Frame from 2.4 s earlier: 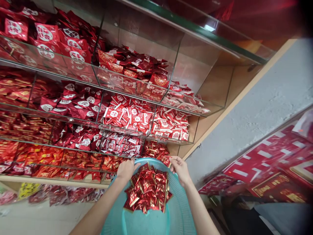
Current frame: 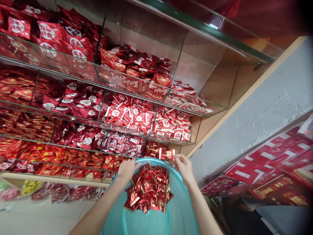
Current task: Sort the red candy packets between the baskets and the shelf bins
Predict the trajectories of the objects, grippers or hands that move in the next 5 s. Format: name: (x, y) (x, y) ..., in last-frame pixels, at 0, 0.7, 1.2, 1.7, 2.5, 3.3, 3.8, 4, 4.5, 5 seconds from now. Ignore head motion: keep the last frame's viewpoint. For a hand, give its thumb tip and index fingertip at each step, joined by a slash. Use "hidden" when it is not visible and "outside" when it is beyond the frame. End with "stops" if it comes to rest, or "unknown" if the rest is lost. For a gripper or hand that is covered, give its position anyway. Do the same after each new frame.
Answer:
red and gold candy packet: (167, 155) (164, 190) (162, 188) hidden hidden hidden hidden hidden hidden hidden
red and gold candy packet: hidden hidden hidden hidden hidden (164, 154) (158, 168) (156, 175) hidden hidden
right hand: (174, 155)/(174, 158) (170, 186)/(171, 189) (168, 183)/(168, 188) (169, 159)/(170, 163) (162, 155)/(164, 159) (170, 151)/(168, 153) (161, 165)/(161, 170) (158, 173)/(159, 180) (156, 174)/(156, 173) (159, 154)/(158, 156)

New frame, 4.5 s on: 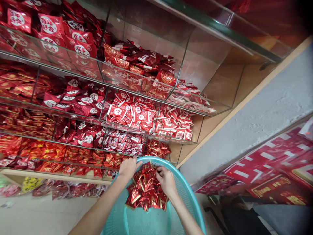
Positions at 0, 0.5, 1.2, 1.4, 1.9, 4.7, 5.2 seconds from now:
turquoise plastic basket: (152, 211) (150, 211) (150, 209) (150, 210) (149, 210) (151, 191) (152, 179)
red and gold candy packet: hidden hidden (152, 150) (159, 151) (161, 165) hidden hidden
right hand: (157, 173)/(157, 172) (160, 153)/(159, 155) (158, 150)/(156, 153) (165, 151)/(163, 154) (167, 162)/(168, 167) (169, 160)/(168, 166) (169, 159)/(167, 166)

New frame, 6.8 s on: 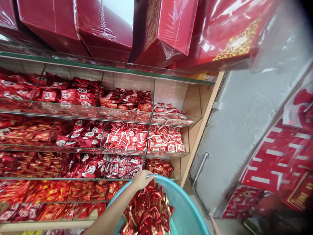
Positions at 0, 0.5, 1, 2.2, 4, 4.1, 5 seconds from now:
turquoise plastic basket: (159, 214) (158, 224) (167, 228) (170, 228) (167, 221) (166, 221) (165, 213)
left hand: (154, 175)/(153, 177) (153, 175)/(150, 175) (139, 183)/(135, 188) (139, 184)/(135, 197) stops

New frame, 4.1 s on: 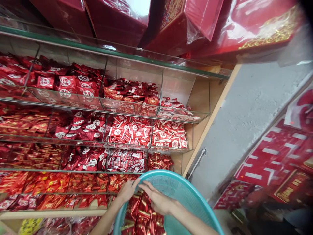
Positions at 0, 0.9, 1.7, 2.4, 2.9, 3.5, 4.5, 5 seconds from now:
turquoise plastic basket: (167, 212) (167, 205) (168, 210) (167, 214) (167, 210) (166, 200) (162, 209) (161, 202)
red candy packet with white ends: hidden (176, 142) (180, 149) (167, 199) stops
right hand: (157, 206)/(139, 186) (179, 138)/(177, 134) (188, 143)/(184, 142) (167, 190)/(168, 194) (173, 185)/(172, 184) (192, 184)/(189, 183) (191, 188)/(189, 188) (190, 190)/(188, 185)

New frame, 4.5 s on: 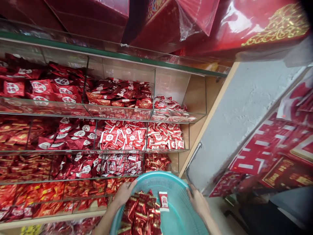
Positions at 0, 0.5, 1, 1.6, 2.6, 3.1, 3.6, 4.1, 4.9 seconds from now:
turquoise plastic basket: (160, 211) (159, 203) (161, 203) (159, 196) (163, 208) (162, 210) (163, 209) (162, 206) (165, 207)
red candy packet with white ends: hidden hidden hidden (157, 147) (166, 183) (166, 197) (161, 196) stops
right hand: (188, 188)/(186, 187) (187, 189)/(185, 184) (175, 162)/(172, 162) (158, 140)/(157, 147) (172, 181)/(172, 186) (166, 189)/(169, 193) (162, 187)/(162, 190) (162, 179)/(161, 178) (168, 140)/(166, 141)

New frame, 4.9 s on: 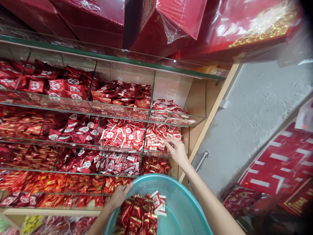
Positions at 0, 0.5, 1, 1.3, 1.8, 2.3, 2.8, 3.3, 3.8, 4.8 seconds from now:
turquoise plastic basket: (159, 213) (160, 212) (160, 213) (158, 215) (158, 221) (159, 221) (159, 215) (158, 213) (158, 212) (158, 222)
red candy packet with white ends: hidden (170, 143) (167, 143) (169, 148) (171, 205) (168, 207) (170, 210) (170, 210) (170, 210) (166, 220)
right hand: (165, 142)/(164, 143) (169, 140)/(168, 142) (172, 138)/(172, 141) (176, 144)/(174, 147) (171, 196)/(172, 199) (173, 197)/(171, 199) (171, 189)/(171, 186) (164, 148)/(162, 145) (172, 139)/(170, 138) (166, 210)/(168, 212)

